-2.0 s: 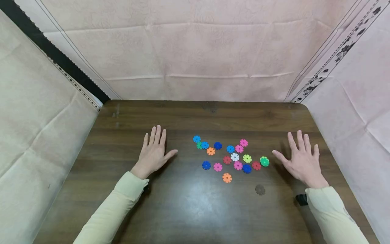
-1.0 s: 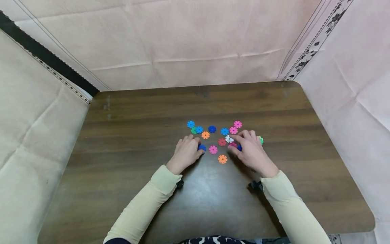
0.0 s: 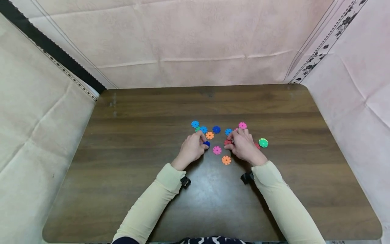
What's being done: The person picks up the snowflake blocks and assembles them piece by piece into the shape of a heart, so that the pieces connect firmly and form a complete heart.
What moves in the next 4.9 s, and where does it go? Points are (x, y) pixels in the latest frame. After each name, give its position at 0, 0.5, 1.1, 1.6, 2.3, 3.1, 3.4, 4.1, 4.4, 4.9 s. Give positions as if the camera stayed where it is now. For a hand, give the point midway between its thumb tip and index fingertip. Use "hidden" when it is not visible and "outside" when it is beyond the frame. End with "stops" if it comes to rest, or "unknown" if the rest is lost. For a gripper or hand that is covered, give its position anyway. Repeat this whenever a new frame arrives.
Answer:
dark blue snowflake block: (207, 144) (208, 137) (210, 133) (213, 134) (214, 133) (214, 129) (208, 126) (207, 126) (208, 127) (210, 129)
red snowflake block: (228, 143) (228, 142) (222, 132) (222, 133) (221, 134) (222, 132) (213, 130) (210, 134) stops
pink snowflake block: (237, 148) (237, 148) (237, 148) (237, 148) (237, 148) (237, 148) (237, 148) (235, 146) (236, 147) (230, 138)
left hand: (205, 144) (207, 136) (209, 130) (212, 130) (213, 129) (211, 127) (206, 125) (205, 125) (207, 127) (209, 127)
right hand: (226, 144) (226, 144) (220, 135) (220, 136) (218, 136) (221, 134) (229, 137) (235, 149) (236, 149) (228, 142)

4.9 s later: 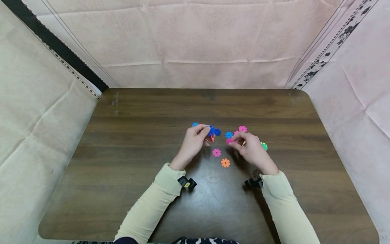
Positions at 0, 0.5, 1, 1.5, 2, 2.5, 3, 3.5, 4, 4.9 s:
pink snowflake block: (230, 140) (225, 134) (225, 135) (224, 135) (222, 135) (223, 136) (216, 132) (212, 130) (212, 129) (221, 134)
dark blue snowflake block: hidden hidden hidden hidden hidden hidden (243, 154) (244, 153) (243, 152) (229, 136)
left hand: (210, 129) (214, 130) (217, 131) (218, 131) (217, 131) (216, 131) (211, 128) (209, 127) (209, 126) (217, 131)
right hand: (229, 144) (224, 137) (223, 137) (222, 138) (221, 137) (222, 137) (237, 141) (242, 153) (241, 153) (228, 134)

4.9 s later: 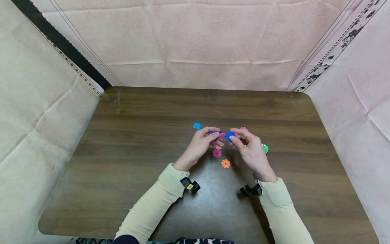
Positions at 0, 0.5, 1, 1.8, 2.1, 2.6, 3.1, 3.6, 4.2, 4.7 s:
dark blue snowflake block: (214, 135) (215, 135) (214, 135) (216, 136) (216, 135) (219, 127) (218, 126) (220, 126) (223, 139) (225, 142)
pink snowflake block: (222, 135) (222, 136) (222, 137) (222, 138) (222, 135) (226, 130) (224, 130) (226, 131) (230, 135) (231, 138)
dark blue snowflake block: (230, 137) (230, 136) (229, 137) (227, 138) (229, 136) (232, 133) (230, 135) (231, 135) (237, 133) (238, 132)
right hand: (229, 135) (228, 134) (226, 136) (225, 137) (228, 133) (232, 130) (230, 133) (231, 132) (235, 132) (238, 128)

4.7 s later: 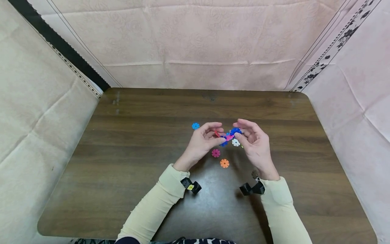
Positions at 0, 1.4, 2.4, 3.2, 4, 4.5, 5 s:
dark blue snowflake block: (224, 142) (217, 135) (216, 137) (218, 140) (221, 143) stops
red snowflake block: (218, 134) (210, 131) (209, 131) (207, 136) (210, 137) stops
pink snowflake block: (229, 138) (222, 129) (220, 129) (221, 132) (225, 134) stops
dark blue snowflake block: (236, 131) (225, 123) (224, 123) (224, 125) (227, 128) stops
red snowflake block: hidden hidden (256, 151) (238, 135) (237, 133) stops
right hand: (236, 127) (252, 149) (253, 154) (241, 137) (236, 136) stops

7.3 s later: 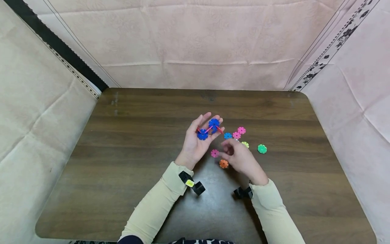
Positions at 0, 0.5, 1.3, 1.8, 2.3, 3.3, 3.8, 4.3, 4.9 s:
dark blue snowflake block: (202, 134) (199, 133) (203, 135) (204, 136) (206, 137) (207, 139) (208, 138) (210, 131) (210, 131)
pink snowflake block: (208, 129) (205, 129) (207, 129) (209, 130) hidden hidden hidden (217, 126) (216, 126)
dark blue snowflake block: (214, 123) (210, 122) (212, 122) (215, 124) (214, 126) (215, 128) (217, 126) (222, 120) (222, 121)
red snowflake block: (220, 130) (216, 129) (217, 129) (219, 131) (219, 131) (221, 132) (222, 131) (228, 126) (227, 126)
orange snowflake block: (224, 163) (223, 162) (225, 137) (225, 137) (225, 136) (225, 138) (226, 136) (232, 133) (232, 132)
left hand: (205, 114) (204, 115) (205, 116) (208, 117) (211, 119) (212, 122) (213, 121) (214, 119) (227, 127)
right hand: (218, 151) (219, 161) (224, 136) (224, 136) (224, 136) (224, 136) (226, 135) (232, 131) (235, 134)

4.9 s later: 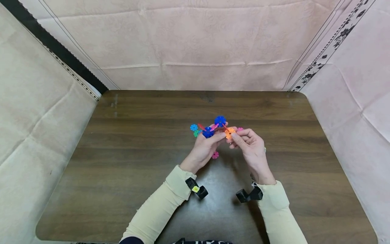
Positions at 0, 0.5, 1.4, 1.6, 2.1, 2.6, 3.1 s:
pink snowflake block: (215, 127) (207, 124) (206, 124) (208, 125) (209, 126) stops
dark blue snowflake block: (220, 121) (212, 118) (210, 117) (211, 119) (211, 121) stops
red snowflake block: (225, 127) (218, 124) (216, 123) (217, 123) (218, 125) stops
orange snowflake block: (230, 133) (222, 129) (220, 128) (222, 129) (224, 129) stops
lime green snowflake block: hidden (244, 145) (237, 140) (228, 138) stops
left hand: (224, 128) (219, 124) (216, 123) (218, 124) (220, 125) (224, 127) (223, 128)
right hand: (233, 134) (239, 143) (236, 143) (228, 140) (226, 140) stops

